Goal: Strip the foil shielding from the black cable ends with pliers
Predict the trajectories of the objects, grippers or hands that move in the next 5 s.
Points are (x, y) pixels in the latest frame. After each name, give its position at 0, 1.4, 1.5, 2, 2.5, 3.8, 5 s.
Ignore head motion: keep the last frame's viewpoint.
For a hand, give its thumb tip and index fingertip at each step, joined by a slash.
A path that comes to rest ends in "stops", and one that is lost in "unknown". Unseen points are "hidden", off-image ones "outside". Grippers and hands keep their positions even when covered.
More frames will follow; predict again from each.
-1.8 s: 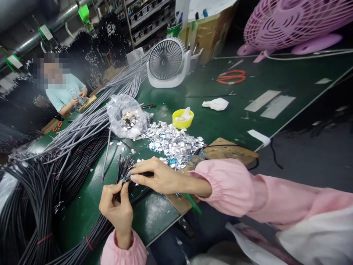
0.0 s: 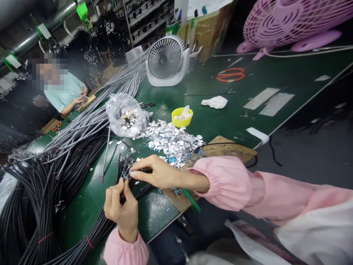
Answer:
bundle of black cables: (98, 230) (99, 230) (98, 230) (98, 230) (99, 230) (99, 231) (96, 239)
left hand: (124, 179)/(128, 184) (125, 178)/(125, 179) (124, 179)/(127, 180) (124, 178)/(125, 183) (123, 180)/(125, 186) (132, 181)/(135, 184) (131, 181)/(131, 187)
right hand: (130, 173)/(128, 178) (130, 170)/(129, 175) (130, 170)/(130, 175) (131, 171)/(128, 171) (130, 174)/(128, 177) (132, 175)/(140, 182) (132, 172)/(134, 176)

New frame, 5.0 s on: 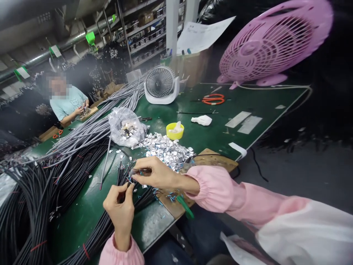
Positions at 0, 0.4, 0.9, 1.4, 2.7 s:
small dark cutting pliers: (142, 172) (141, 173) (140, 168) (142, 173) (142, 179)
bundle of black cables: (97, 239) (100, 232) stops

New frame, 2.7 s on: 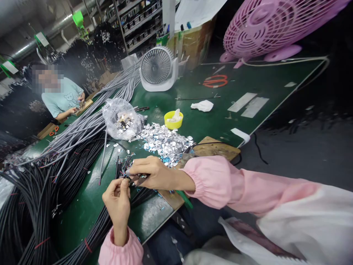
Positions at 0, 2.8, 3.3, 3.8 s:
bundle of black cables: (97, 232) (108, 242) stops

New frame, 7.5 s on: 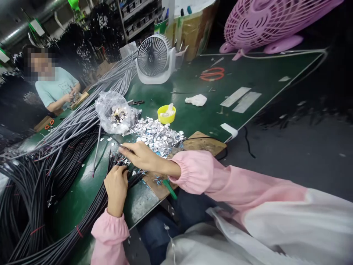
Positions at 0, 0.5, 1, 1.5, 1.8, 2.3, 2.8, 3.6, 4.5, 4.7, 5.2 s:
small dark cutting pliers: (125, 148) (131, 175) (124, 163) (125, 165) (125, 164) (125, 164) (126, 158) (127, 163) (123, 156) (121, 161) (123, 159)
left hand: (124, 169)/(127, 169) (98, 168)/(95, 164) (112, 168)/(112, 166) (114, 168)/(113, 169) (114, 169)/(113, 169) (115, 168)/(114, 169) (113, 169)/(117, 176) (118, 172)/(122, 177) (110, 165)/(113, 170) (112, 167)/(117, 174) (119, 169)/(119, 175)
right hand: (118, 149)/(125, 157) (131, 173)/(132, 177) (116, 165)/(114, 161) (117, 165)/(116, 165) (116, 165)/(115, 165) (116, 163)/(116, 164) (116, 162)/(117, 159) (121, 167)/(114, 166) (116, 161)/(110, 156) (115, 164)/(111, 163) (118, 164)/(116, 167)

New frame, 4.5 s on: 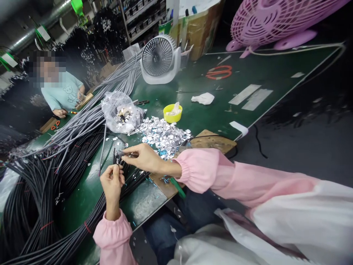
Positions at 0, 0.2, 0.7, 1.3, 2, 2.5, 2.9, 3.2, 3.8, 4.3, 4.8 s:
small dark cutting pliers: (130, 155) (128, 159) (130, 158) (133, 158) (131, 163) (129, 157) (130, 155) (128, 158) (131, 164) stops
left hand: (117, 163)/(120, 168) (119, 165)/(124, 173) (126, 167)/(125, 173) (127, 168)/(132, 173) (123, 170)/(124, 172) (127, 171)/(124, 176) (121, 170)/(122, 176) (115, 169)/(117, 175) (115, 170)/(117, 177) (118, 169)/(116, 171) (117, 170)/(124, 176)
right hand: (123, 159)/(117, 155) (122, 162)/(118, 161) (125, 163)/(123, 165) (128, 162)/(129, 164) (127, 166)/(123, 165) (126, 165)/(130, 169) (119, 166)/(128, 169) (120, 163)/(117, 162) (121, 168)/(118, 173) (122, 165)/(117, 166) (123, 166)/(119, 166)

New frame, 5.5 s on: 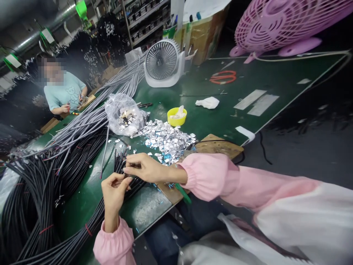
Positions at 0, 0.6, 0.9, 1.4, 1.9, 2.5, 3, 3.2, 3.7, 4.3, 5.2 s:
small dark cutting pliers: (133, 165) (138, 146) (135, 162) (136, 159) (136, 177) (135, 164) (134, 166) (134, 167) (133, 168) (132, 171) (135, 163)
left hand: (130, 177)/(128, 181) (128, 175)/(128, 181) (128, 174)/(127, 180) (131, 174)/(132, 179) (125, 173)/(127, 178) (127, 173)/(125, 178) (127, 172)/(126, 178) (127, 172)/(126, 176) (122, 173)/(122, 179) (126, 175)/(128, 176) (124, 172)/(128, 176)
right hand: (123, 170)/(133, 175) (128, 148)/(135, 153) (128, 167)/(131, 171) (132, 167)/(134, 168) (131, 171)/(129, 175) (127, 165)/(126, 169) (126, 167)/(127, 173) (129, 167)/(124, 168) (125, 171)/(127, 175) (131, 170)/(127, 172) (126, 166)/(121, 164)

